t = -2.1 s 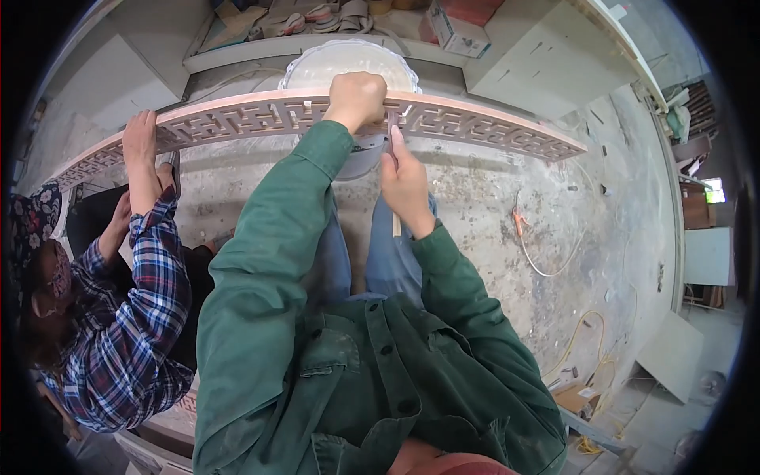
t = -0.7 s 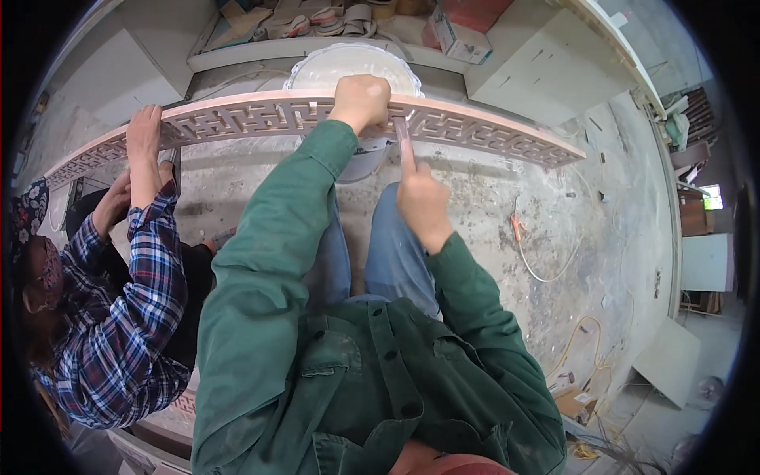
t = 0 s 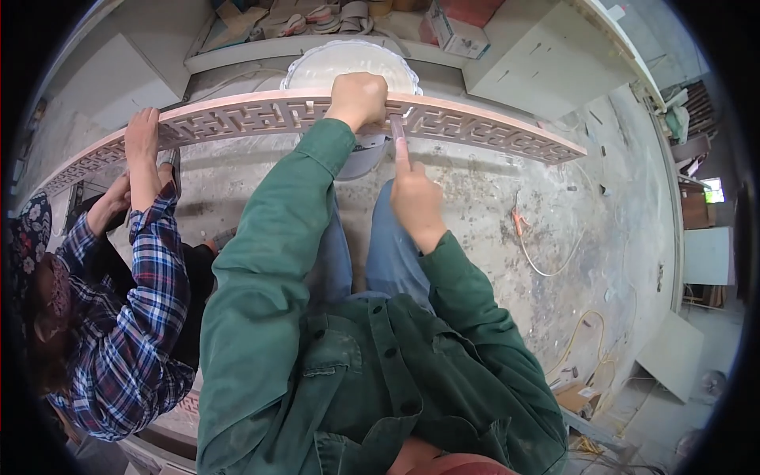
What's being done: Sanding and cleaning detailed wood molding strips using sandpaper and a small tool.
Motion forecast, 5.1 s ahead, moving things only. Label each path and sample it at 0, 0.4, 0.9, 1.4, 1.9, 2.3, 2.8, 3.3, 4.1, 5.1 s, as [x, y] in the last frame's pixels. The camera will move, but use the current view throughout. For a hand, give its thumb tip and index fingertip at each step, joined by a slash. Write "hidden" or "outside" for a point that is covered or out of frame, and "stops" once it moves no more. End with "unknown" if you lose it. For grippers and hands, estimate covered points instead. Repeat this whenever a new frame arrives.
sandpaper-wrapped wooden stick: [401, 157] [405, 158] [406, 146] [413, 151] [406, 160] [404, 195] [397, 164] [383, 152] [402, 159] [411, 146]
left hand: [377, 119]/[372, 101] [377, 120]/[373, 104] [378, 121]/[373, 105] [357, 113]/[353, 106] [370, 107]/[366, 99] [378, 119]/[374, 101] [369, 117]/[362, 100] [371, 116]/[367, 102] stops
right hand: [402, 173]/[405, 134] [405, 173]/[409, 133] [403, 155]/[404, 122] [399, 153]/[390, 119] [404, 173]/[403, 132] [408, 207]/[406, 173] [397, 183]/[397, 153] [382, 164]/[385, 135] [399, 169]/[400, 138] [406, 161]/[407, 132]

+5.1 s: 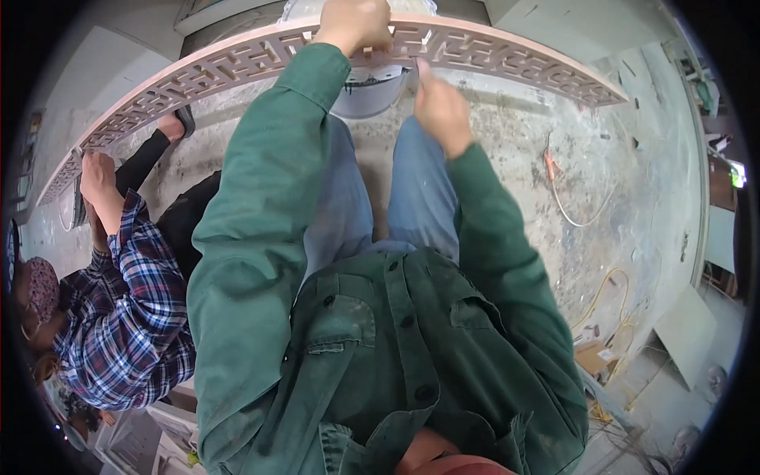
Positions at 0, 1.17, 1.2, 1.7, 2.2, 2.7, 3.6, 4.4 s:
sandpaper-wrapped wooden stick: [425, 81] [406, 85] [412, 88] [390, 171] [417, 179] [386, 115] [382, 155] [386, 154]
left hand: [381, 48]/[370, 33] [378, 52]/[370, 42] [379, 52]/[369, 39] [382, 49]/[371, 33] [312, 111]/[285, 83] [323, 288]/[321, 288] [295, 232]/[294, 230] [288, 281]/[278, 276]
right hand: [421, 97]/[420, 65] [405, 101]/[404, 69] [409, 105]/[408, 71] [387, 180]/[378, 151] [415, 189]/[406, 165] [405, 139]/[391, 104] [421, 170]/[388, 149] [417, 155]/[385, 151]

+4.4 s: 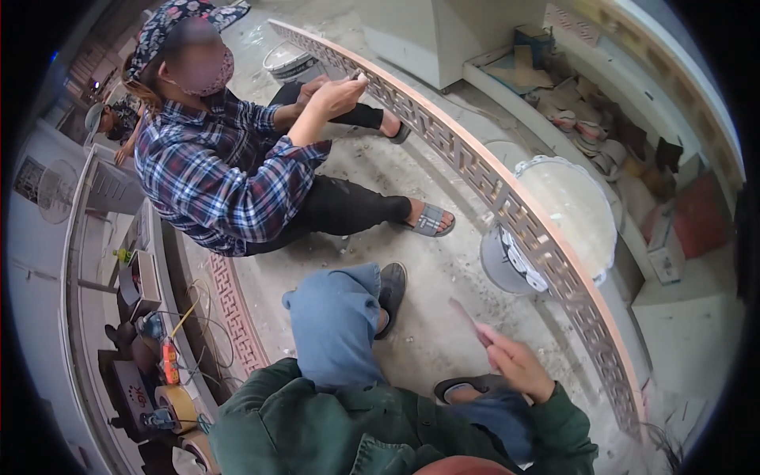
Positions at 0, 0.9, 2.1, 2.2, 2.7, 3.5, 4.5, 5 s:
sandpaper-wrapped wooden stick: [477, 330] [452, 381] [501, 326] [507, 328] [503, 321] [456, 264] [529, 290] [526, 304]
left hand: [326, 300]/[326, 289] [116, 335]/[100, 294] [476, 325]/[478, 269] [478, 331]/[483, 284] [501, 327]/[522, 322] [459, 273]/[473, 249] [508, 298]/[537, 278] [506, 315]/[532, 294]
right hand: [490, 353]/[479, 328] [455, 390]/[457, 363] [519, 327]/[495, 312] [526, 336]/[502, 320] [524, 329]/[501, 337] [439, 373]/[444, 365] [605, 286]/[601, 302] [604, 285]/[600, 302]

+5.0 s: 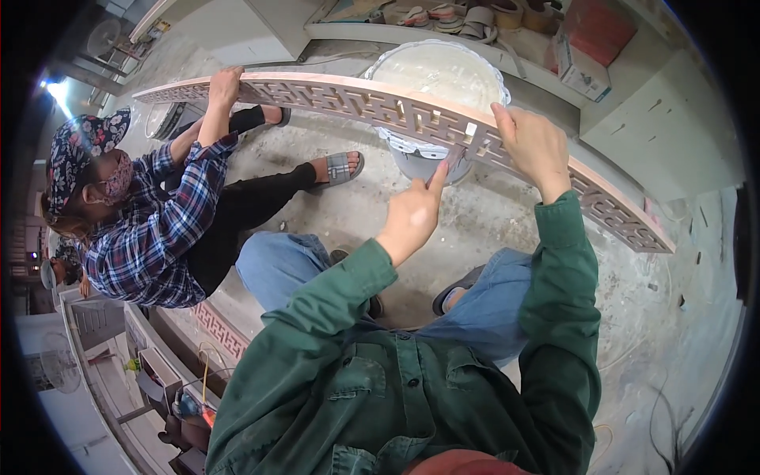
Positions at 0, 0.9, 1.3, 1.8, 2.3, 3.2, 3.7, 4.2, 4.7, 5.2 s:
sandpaper-wrapped wooden stick: [442, 176] [419, 159] [420, 159] [423, 154] [441, 171] [454, 169] [447, 172] [434, 159] [427, 156] [453, 172]
left hand: [429, 197]/[441, 164] [413, 184]/[426, 146] [411, 181]/[421, 142] [417, 175]/[428, 141] [429, 188]/[439, 152] [439, 184]/[451, 150] [433, 183]/[447, 149] [430, 181]/[437, 148] [423, 180]/[429, 144] [441, 191]/[448, 152]

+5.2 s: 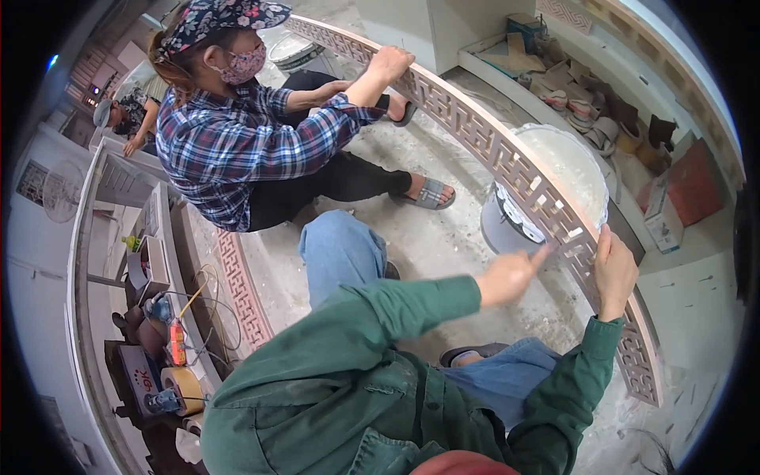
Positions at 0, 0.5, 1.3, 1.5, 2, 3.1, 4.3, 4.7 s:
sandpaper-wrapped wooden stick: [538, 258] [538, 255] [534, 254] [535, 241] [537, 248] [519, 232] [505, 215] [512, 220]
left hand: [520, 267]/[544, 239] [518, 268]/[540, 240] [514, 268]/[544, 242] [514, 258]/[536, 232] [521, 258]/[545, 236] [505, 249]/[533, 226] [489, 232]/[510, 210] [495, 240]/[516, 217]

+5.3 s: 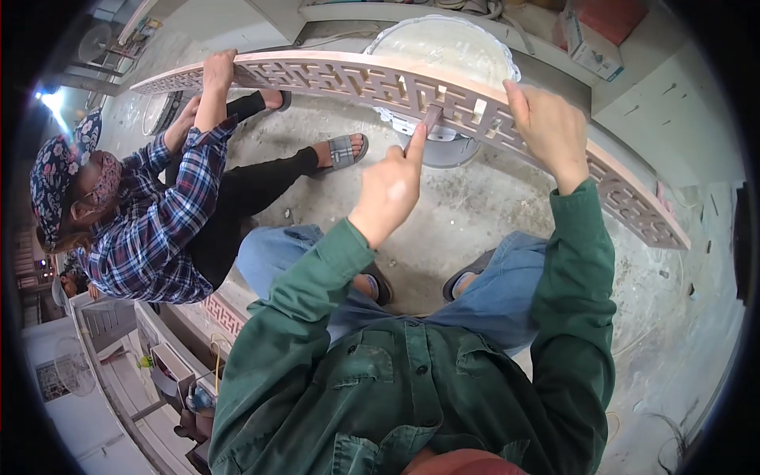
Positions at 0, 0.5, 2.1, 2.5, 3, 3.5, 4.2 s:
sandpaper-wrapped wooden stick: [420, 137] [414, 121] [415, 113] [420, 113] [420, 118] [424, 138] [420, 118]
left hand: [407, 165]/[420, 125] [409, 147]/[416, 109] [408, 138]/[415, 98] [414, 134]/[422, 97] [418, 140]/[422, 106] [412, 164]/[419, 124] [419, 137]/[425, 104]

